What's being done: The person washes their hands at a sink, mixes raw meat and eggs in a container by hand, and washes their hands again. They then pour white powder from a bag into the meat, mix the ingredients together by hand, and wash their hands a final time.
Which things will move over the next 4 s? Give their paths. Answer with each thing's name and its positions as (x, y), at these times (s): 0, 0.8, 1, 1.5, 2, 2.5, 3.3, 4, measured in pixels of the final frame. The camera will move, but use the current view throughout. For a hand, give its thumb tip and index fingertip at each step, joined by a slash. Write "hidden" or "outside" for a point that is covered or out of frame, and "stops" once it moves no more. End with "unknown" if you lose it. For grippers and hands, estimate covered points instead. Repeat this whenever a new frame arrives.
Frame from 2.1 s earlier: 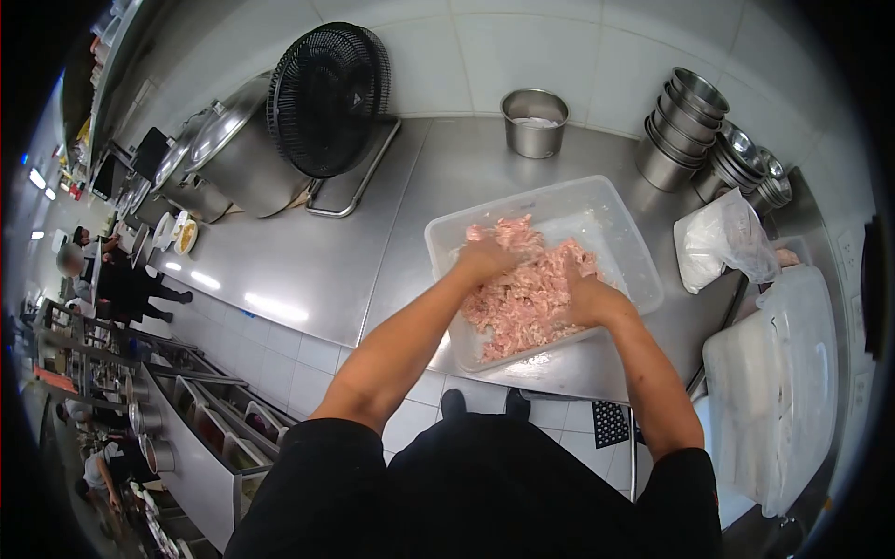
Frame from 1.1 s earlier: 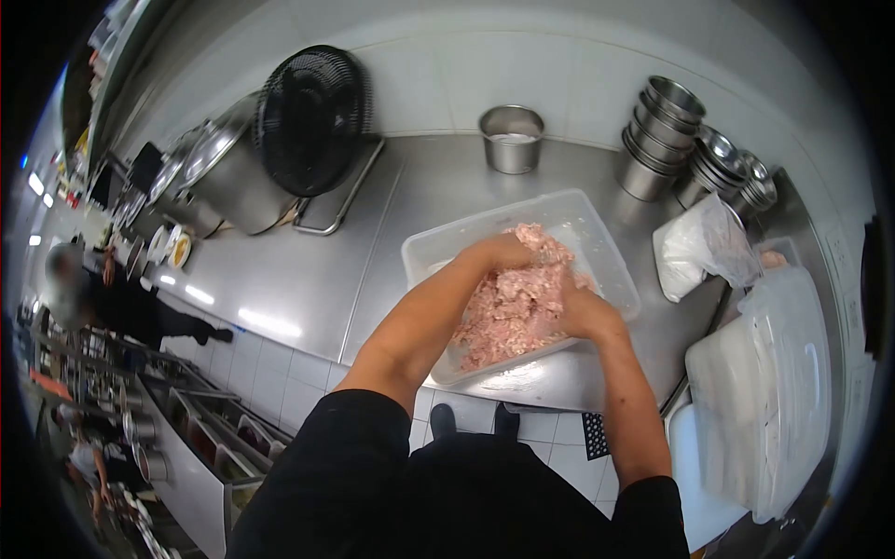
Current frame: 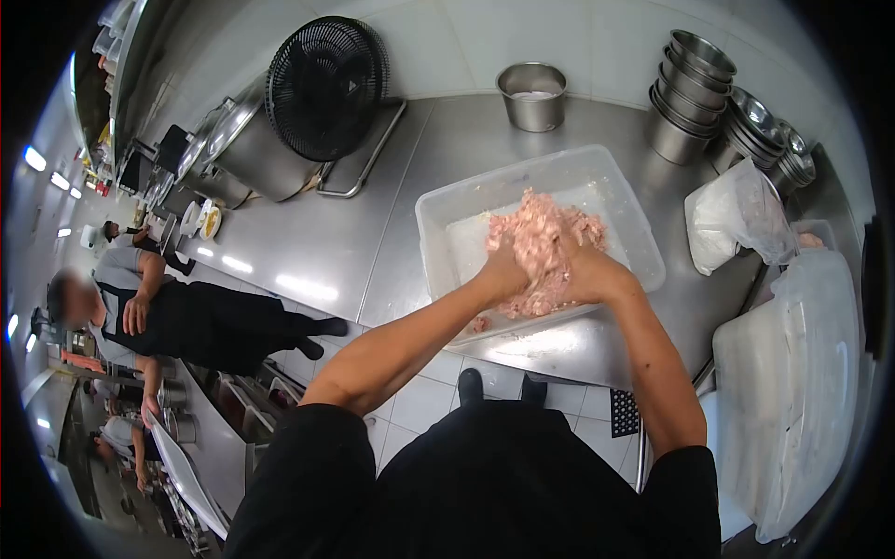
raw meat mixture: (541, 252) (568, 228) (564, 234) (544, 249) (548, 248) (550, 237) (522, 253) (533, 269)
left hand: (545, 262)/(538, 231) (586, 256)/(595, 231) (551, 293)/(573, 259) (500, 269)/(514, 243) (559, 218)/(565, 188) (575, 291)/(588, 264) (543, 187)/(538, 176) (474, 148)/(528, 149)
right hand: (557, 300)/(567, 216) (607, 267)/(600, 226) (616, 278)/(612, 246) (612, 264)/(613, 252) (619, 255)/(619, 246) (620, 237)/(627, 239) (543, 243)/(557, 218) (541, 261)/(522, 225)

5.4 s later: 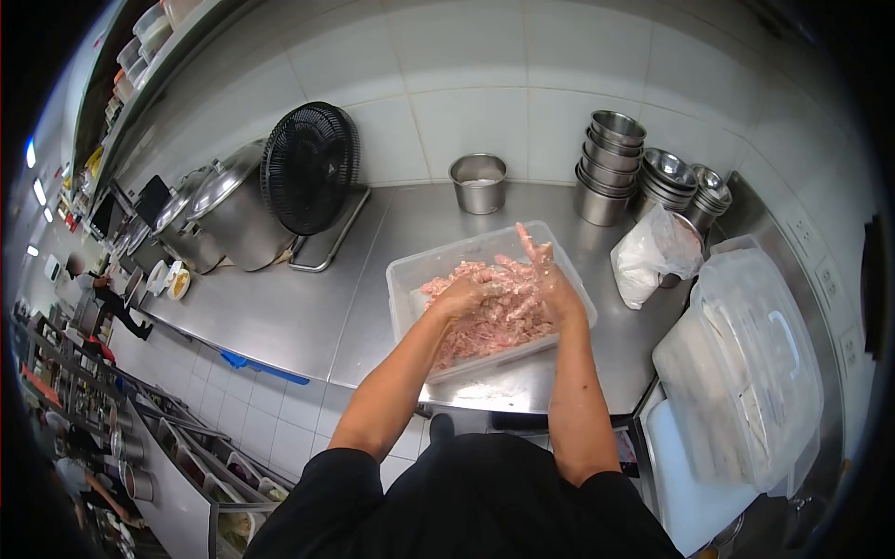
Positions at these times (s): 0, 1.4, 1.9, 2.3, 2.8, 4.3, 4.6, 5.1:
raw meat mixture: (492, 307) (485, 307) (484, 307) (484, 304) (484, 308) (557, 355) stops
left hand: (506, 285)/(510, 281) (498, 341)/(505, 311) (487, 341)/(487, 330) (480, 343)/(480, 317) (475, 337)/(465, 308) outside outside outside
right hand: (536, 247)/(521, 229) (529, 313)/(522, 310) (468, 297)/(463, 282) (521, 310)/(522, 307) (530, 312)/(519, 295) (761, 539)/(780, 533) (771, 526)/(790, 516) unknown

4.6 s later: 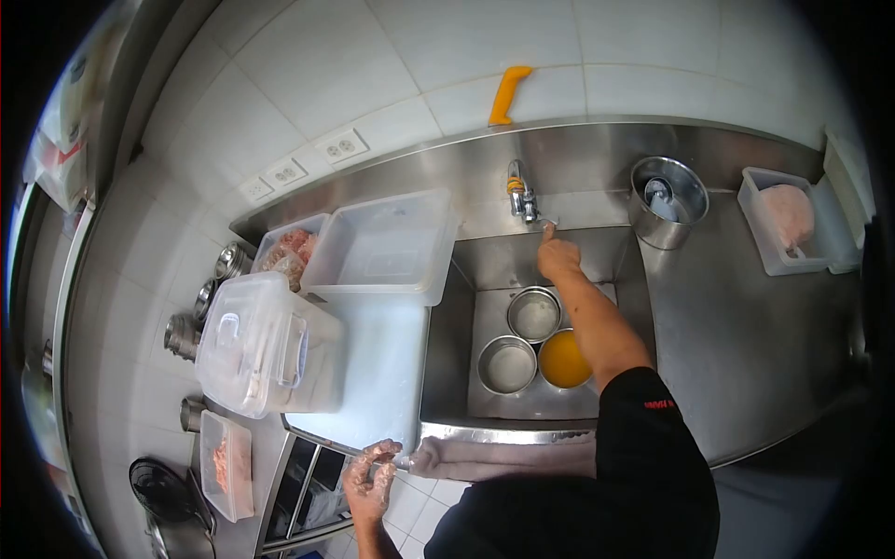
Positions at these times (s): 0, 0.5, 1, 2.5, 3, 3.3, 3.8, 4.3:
left hand: (391, 465)/(385, 447) (438, 433)/(432, 409) (531, 298)/(533, 291) (530, 267)/(538, 273) (527, 262)/(527, 260) (534, 280)/(514, 279) (515, 271)/(544, 276) (547, 283)/(548, 281)
right hand: (548, 257)/(556, 218) (552, 233)/(560, 192) (517, 278)/(520, 274) (521, 271)/(517, 269) (524, 279)/(515, 272) (510, 261)/(504, 259) (513, 261)/(507, 253) (486, 328)/(480, 333)

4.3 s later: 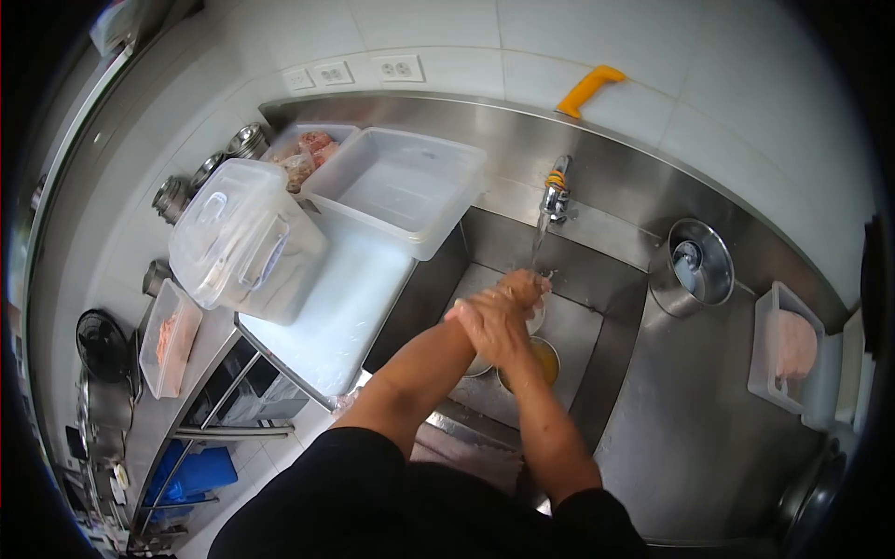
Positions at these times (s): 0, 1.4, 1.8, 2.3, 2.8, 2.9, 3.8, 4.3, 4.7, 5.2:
left hand: (543, 288)/(544, 286) (536, 322)/(550, 293) (528, 310)/(541, 269) (528, 301)/(532, 294) (518, 251)/(533, 255) (525, 262)/(533, 265) (526, 275)/(543, 282) stops
right hand: (463, 310)/(455, 311) (503, 275)/(520, 263) (487, 290)/(488, 274) (451, 338)/(433, 327) (498, 274)/(498, 245) (496, 282)/(495, 249) (528, 287)/(542, 264) (534, 280)/(520, 280) (537, 280)/(522, 280) (541, 277)/(520, 273)

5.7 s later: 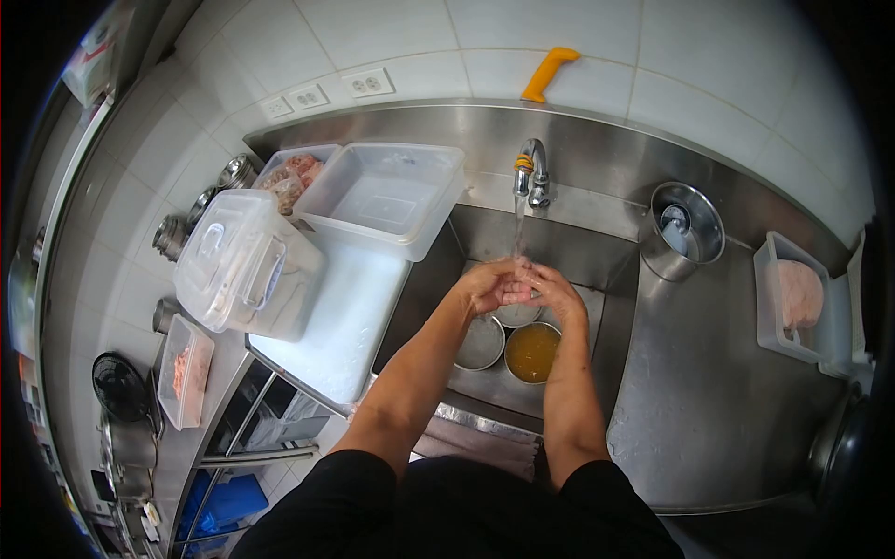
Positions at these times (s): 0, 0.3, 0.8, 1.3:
right hand: (523, 268)/(515, 263) (538, 266)/(534, 258) (530, 267)/(528, 259) (523, 267)/(524, 263)

